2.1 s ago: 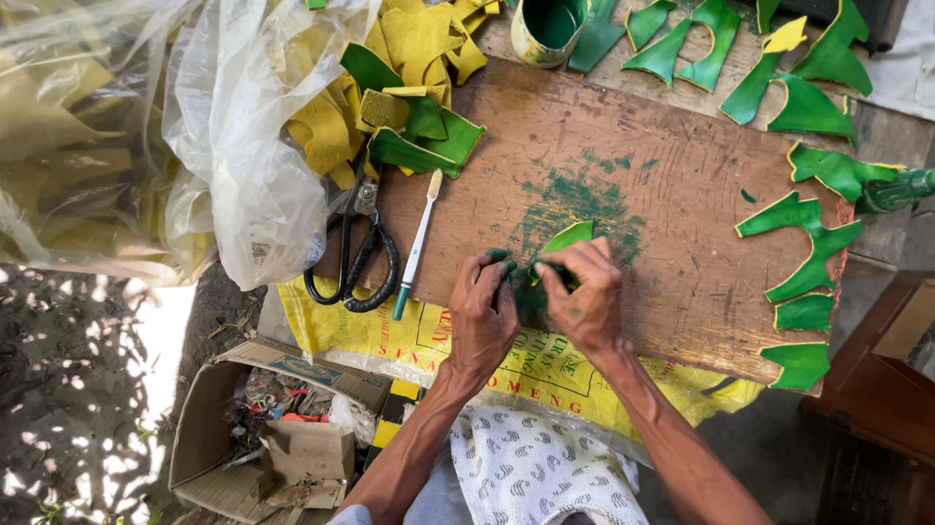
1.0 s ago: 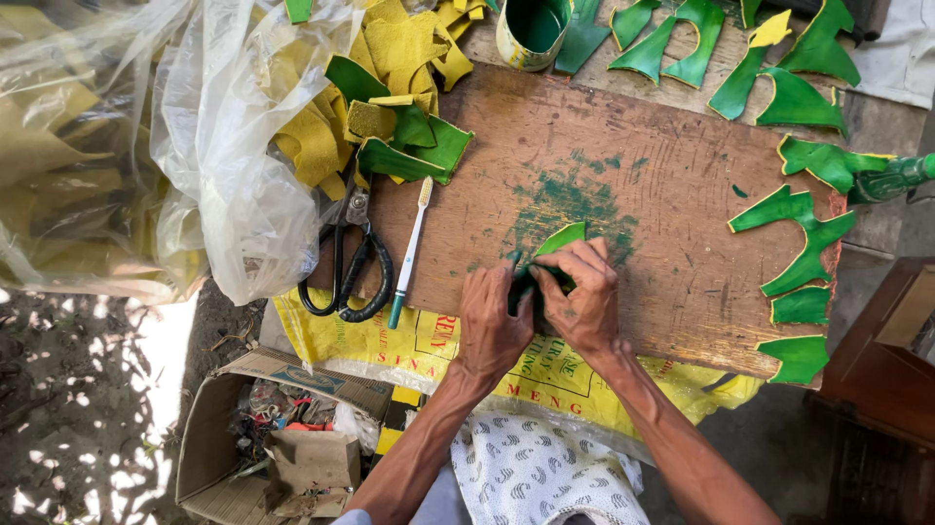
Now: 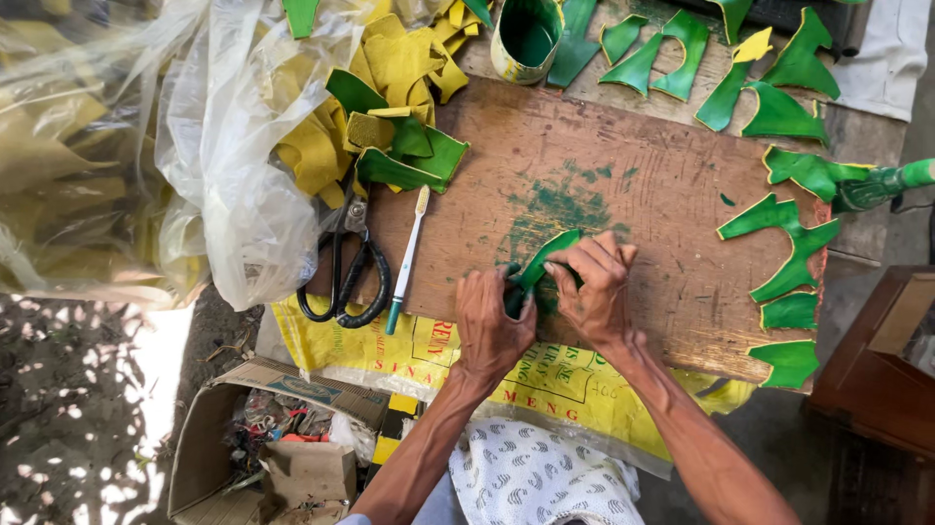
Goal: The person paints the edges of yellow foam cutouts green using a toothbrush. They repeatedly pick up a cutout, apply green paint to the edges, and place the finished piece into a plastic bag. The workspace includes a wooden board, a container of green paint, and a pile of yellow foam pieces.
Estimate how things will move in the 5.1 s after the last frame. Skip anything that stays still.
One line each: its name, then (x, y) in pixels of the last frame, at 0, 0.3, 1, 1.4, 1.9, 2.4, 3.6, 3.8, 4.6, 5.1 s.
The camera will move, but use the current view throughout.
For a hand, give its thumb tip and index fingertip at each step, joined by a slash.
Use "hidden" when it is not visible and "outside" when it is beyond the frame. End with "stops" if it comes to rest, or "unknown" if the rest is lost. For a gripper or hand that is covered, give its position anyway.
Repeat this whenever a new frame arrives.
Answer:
small green-stained paint sponge: (567, 273) (573, 272) (591, 280) (607, 280) (637, 251) (542, 290) (571, 260) (600, 243) (623, 248) (643, 207)
left hand: (529, 294)/(514, 268) (529, 295)/(514, 270) (532, 293)/(517, 270) (531, 294)/(517, 275) (527, 292)/(514, 271) (521, 300)/(497, 255) stops
right hand: (547, 269)/(554, 266) (554, 260)/(559, 260) (572, 273)/(578, 272) (589, 263)/(593, 263) (624, 236)/(628, 237) (527, 285)/(530, 284) (551, 255)/(558, 255) (582, 233)/(585, 237) (614, 245)/(618, 240) (644, 208)/(649, 205)

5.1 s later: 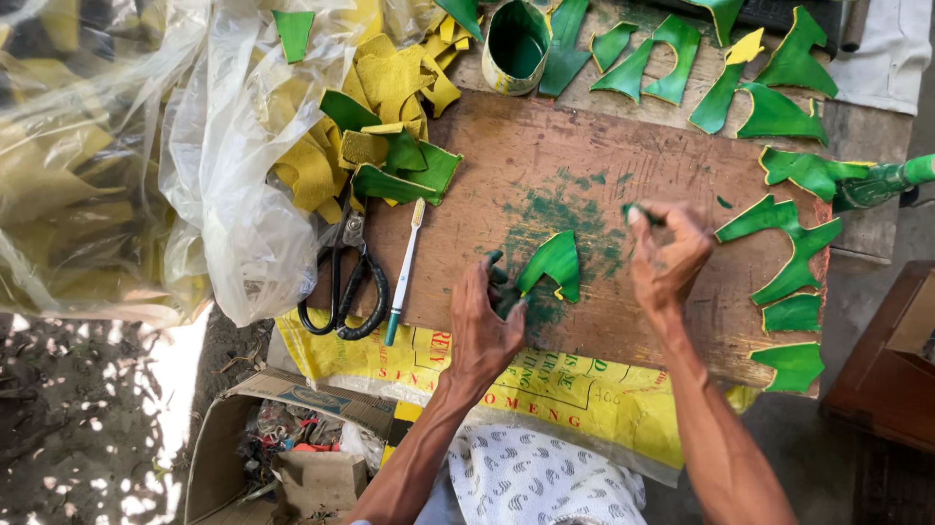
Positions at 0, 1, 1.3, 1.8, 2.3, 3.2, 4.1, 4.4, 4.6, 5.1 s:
green hook-shaped foam cutout: (552, 260) outside outside outside outside hidden hidden hidden hidden hidden
small green triangular foam cutout: (294, 32) (294, 32) (294, 32) outside (500, 226) (536, 239) (535, 245) (535, 248) (535, 250) (531, 259)
small green-stained paint sponge: (640, 213) (620, 228) (622, 231) (617, 226) (605, 219) (540, 278) (583, 199) (558, 265) (543, 282) (550, 260)
left hand: (519, 306)/(495, 259) outside outside (249, 31)/outside (489, 263)/(472, 237) (514, 289)/(493, 259) (520, 293)/(497, 263) (517, 292)/(495, 262) (516, 300)/(497, 276) (519, 302)/(502, 290)
right hand: (641, 214)/(646, 211) (617, 225)/(625, 221) (619, 229)/(627, 223) (613, 224)/(621, 216) (604, 218)/(609, 214) (528, 270)/(530, 265) (573, 197)/(577, 197) (544, 264)/(549, 259) (531, 276)/(535, 270) (531, 255)/(537, 254)

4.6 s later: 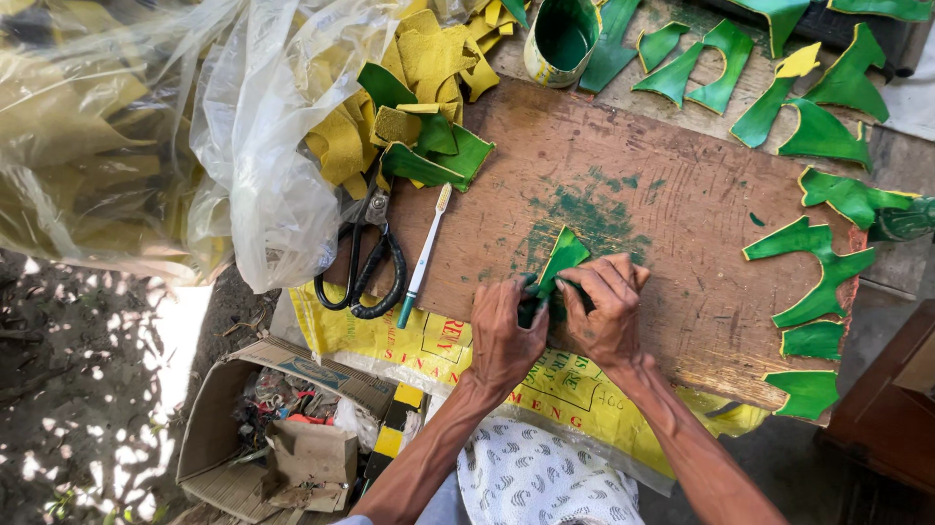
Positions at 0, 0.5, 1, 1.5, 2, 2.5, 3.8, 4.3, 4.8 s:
small green triangular foam cutout: (564, 257) (558, 266) (559, 278) (565, 272) (562, 273) (552, 261) (563, 273) (555, 272) (553, 264)
small green-stained paint sponge: (573, 290) (580, 269) (586, 259) (596, 253) (595, 260) (603, 253) hidden (562, 326) (616, 195)
left hand: (543, 305)/(529, 280) (546, 307)/(532, 294) (546, 309)/(532, 303) (547, 309)/(533, 302) (547, 309)/(531, 303) (528, 253)/(552, 209) (548, 243)/(568, 231) (544, 323)/(526, 286) (540, 311)/(518, 277)
right hand: (561, 283)/(566, 277) (563, 262)/(568, 262) (567, 253)/(570, 251) (575, 241)/(577, 243) (573, 250)/(578, 252) (595, 253)/(599, 246) (543, 344)/(535, 352) (545, 323)/(552, 316) (613, 193)/(615, 194)

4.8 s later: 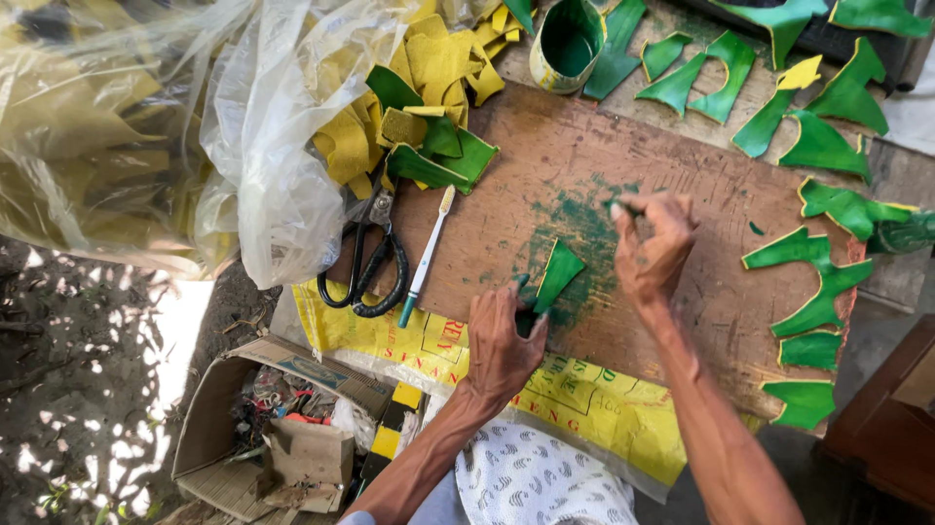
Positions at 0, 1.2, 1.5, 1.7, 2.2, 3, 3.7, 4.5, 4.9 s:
small green triangular foam cutout: (558, 273) outside (372, 31) stops
broad green notched foam cutout: (392, 88) (392, 88) (409, 83) (396, 30) (597, 269) (581, 261) (590, 264) (582, 254) (581, 255)
small green-stained paint sponge: (624, 209) (622, 215) (615, 211) (616, 213) (673, 236) (613, 246) (606, 260) stops
left hand: (544, 320)/(524, 285) (358, 13)/outside (375, 56)/(398, 56) (389, 8)/outside (546, 212)/(571, 180) (575, 306)/(570, 303) (553, 281)/(554, 262) (563, 288)/(558, 253) (563, 291)/(559, 256)
right hand: (621, 207)/(623, 208) (620, 213)/(627, 202) (615, 211)/(620, 202) (616, 212)/(623, 203) (676, 241)/(683, 228) (621, 247)/(617, 239) (618, 263)/(612, 254) (606, 269)/(607, 264) (598, 250)/(598, 256)

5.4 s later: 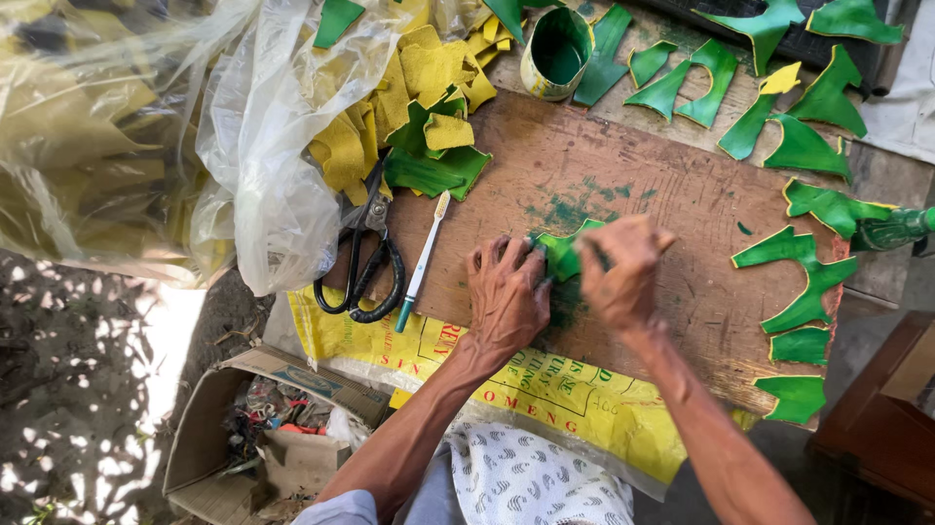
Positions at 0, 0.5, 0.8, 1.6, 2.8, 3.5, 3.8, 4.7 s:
broad green notched foam cutout: (564, 249) (576, 253) (576, 244) (560, 250) (541, 302) (528, 299) (530, 297) (554, 272)
small green-stained paint sponge: (590, 251) (629, 213) (577, 281) (574, 268) (610, 284) (553, 295) (556, 296) (560, 293)
left hand: (550, 283)/(544, 251) (550, 292)/(544, 260) (549, 286)/(545, 255) (538, 290)/(550, 245) (556, 336)/(512, 254) (510, 299)/(512, 263) (517, 282)/(534, 260) (529, 312)/(515, 279)
right hand: (578, 239)/(582, 240) (617, 201)/(623, 203) (568, 272)/(573, 271) (565, 268)/(569, 264) (610, 283)/(608, 273) (540, 295)/(543, 287) (544, 296)/(546, 288) (550, 287)/(554, 281)

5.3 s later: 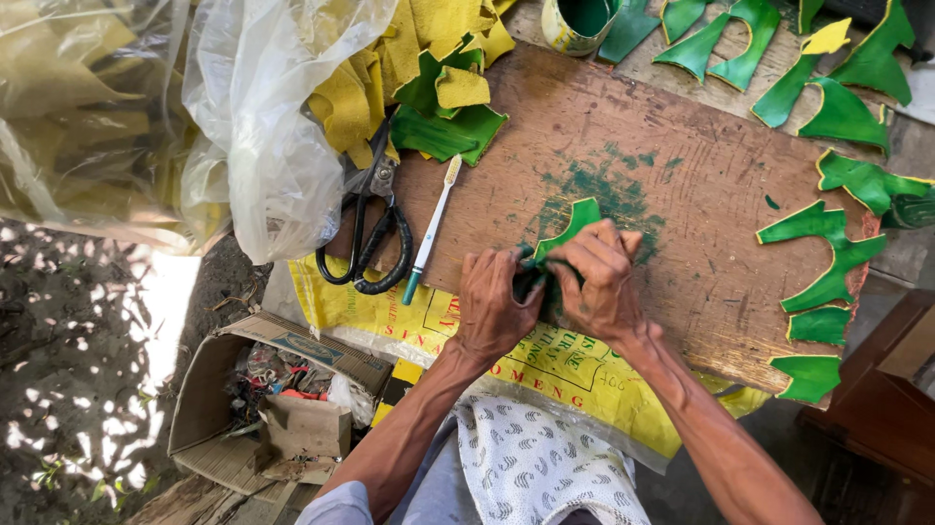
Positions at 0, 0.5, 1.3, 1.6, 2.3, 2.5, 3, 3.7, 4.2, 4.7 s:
broad green notched foam cutout: (565, 232) (558, 242) (557, 245) (559, 242) (557, 244) (557, 250) (558, 250) (576, 249) stops
small green-stained paint sponge: (564, 270) (558, 258) (560, 258) (553, 262) (568, 260) (576, 252) (575, 255) (635, 218) (631, 227) (598, 270)
right hand: (550, 262)/(551, 256) (546, 261)/(547, 254) (552, 259)/(548, 251) (543, 253)/(544, 250) (546, 254)/(552, 248) (556, 248)/(560, 244) (554, 247)/(561, 241) (618, 215)/(621, 214) (610, 219)/(612, 231) (592, 255)/(595, 261)

